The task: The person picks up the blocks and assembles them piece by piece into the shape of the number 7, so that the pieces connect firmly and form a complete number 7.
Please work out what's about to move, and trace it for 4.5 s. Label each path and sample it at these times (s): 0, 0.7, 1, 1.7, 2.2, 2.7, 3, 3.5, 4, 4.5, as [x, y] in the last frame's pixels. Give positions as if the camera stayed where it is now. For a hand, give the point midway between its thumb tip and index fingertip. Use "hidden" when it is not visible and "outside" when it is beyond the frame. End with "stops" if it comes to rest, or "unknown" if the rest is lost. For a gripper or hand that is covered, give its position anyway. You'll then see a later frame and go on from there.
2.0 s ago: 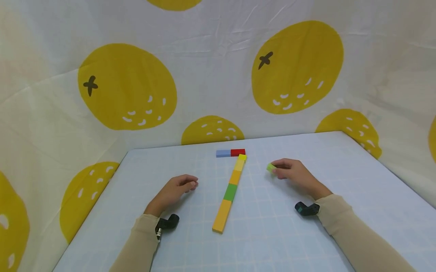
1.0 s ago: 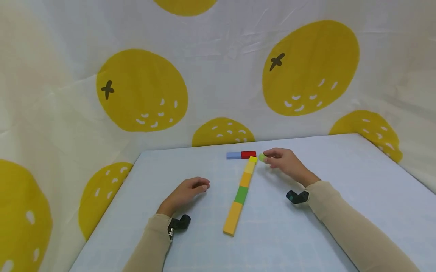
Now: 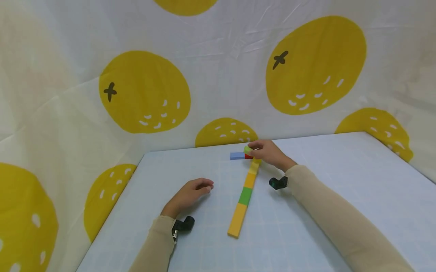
small light green block: [248, 150] [239, 149] [233, 149] [227, 149] [224, 151] [224, 154] stops
right hand: [248, 149] [240, 149] [235, 148] [228, 149] [224, 151] [224, 153] [224, 154] stops

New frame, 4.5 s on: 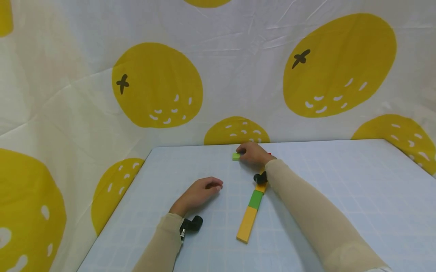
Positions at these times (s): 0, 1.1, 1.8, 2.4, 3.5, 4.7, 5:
right hand: [238, 155] [255, 149] [270, 155] [272, 168] [267, 186] [266, 191] [265, 191]

